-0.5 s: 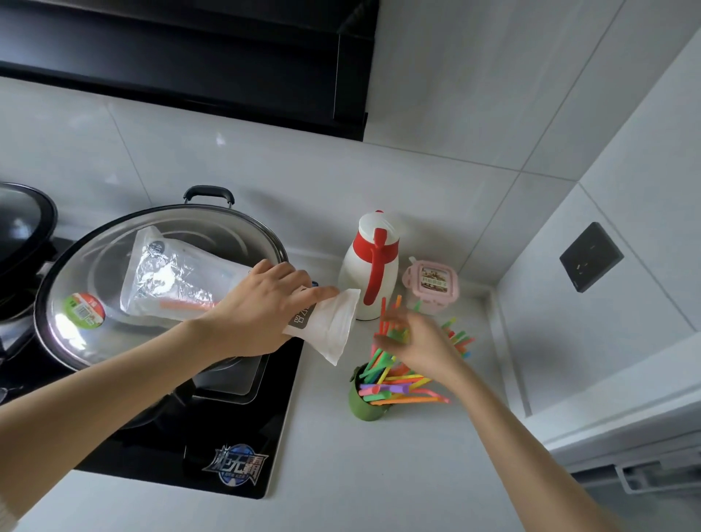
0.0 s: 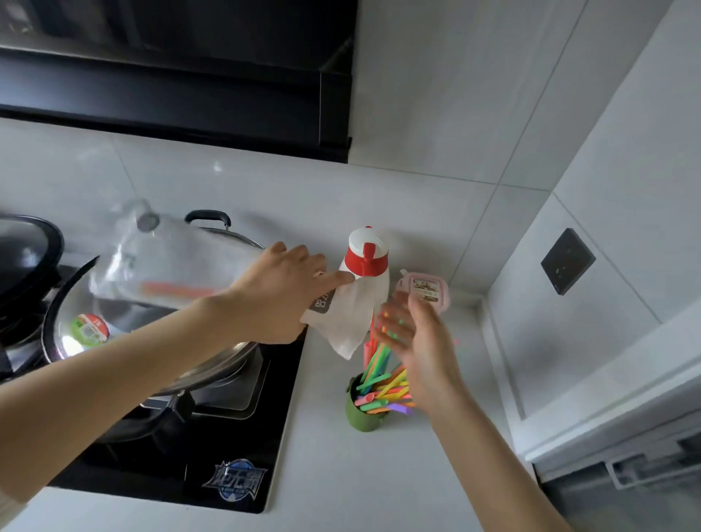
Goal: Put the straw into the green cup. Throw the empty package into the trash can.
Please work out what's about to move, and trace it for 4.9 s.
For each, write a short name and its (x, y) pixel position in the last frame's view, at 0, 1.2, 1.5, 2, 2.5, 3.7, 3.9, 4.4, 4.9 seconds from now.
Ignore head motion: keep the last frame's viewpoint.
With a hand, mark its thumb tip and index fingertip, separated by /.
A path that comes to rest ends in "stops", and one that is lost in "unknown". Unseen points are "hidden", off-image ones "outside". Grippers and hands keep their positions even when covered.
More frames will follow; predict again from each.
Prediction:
translucent plastic straw package: (230, 280) (165, 260) (180, 277) (194, 289) (199, 292) (370, 446) outside outside outside
bunch of pink and orange straws: (192, 292) (454, 348) (392, 366) (406, 349) (378, 367) hidden hidden hidden hidden
left hand: (307, 315)/(353, 271) (265, 299)/(306, 257) (273, 309)/(314, 268) (278, 317)/(312, 271) (282, 320)/(314, 272) (382, 434)/(391, 408) outside/(442, 512) outside outside
right hand: (405, 294)/(389, 293) (506, 328)/(502, 327) (424, 318)/(418, 320) (448, 306)/(445, 309) (398, 331)/(391, 335) (390, 481)/(410, 424) outside outside outside

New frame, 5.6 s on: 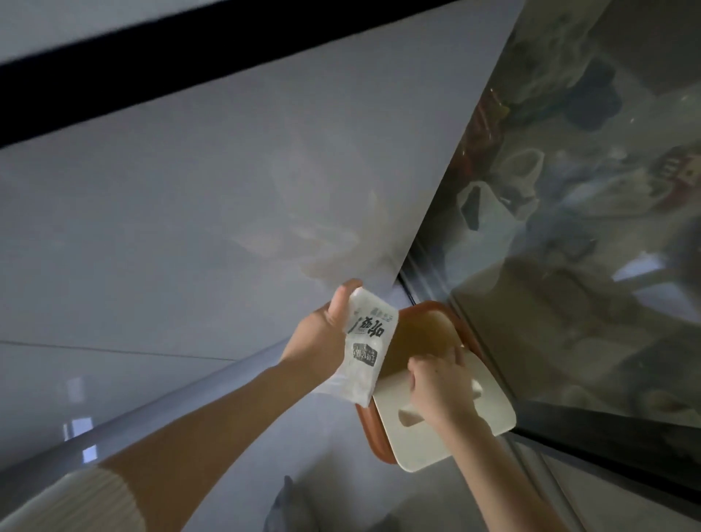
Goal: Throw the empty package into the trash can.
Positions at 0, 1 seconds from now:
translucent plastic straw package: (359, 349) (411, 332)
left hand: (334, 327)/(359, 279) (410, 352)/(416, 348)
right hand: (414, 376)/(411, 377) (447, 372)/(438, 370)

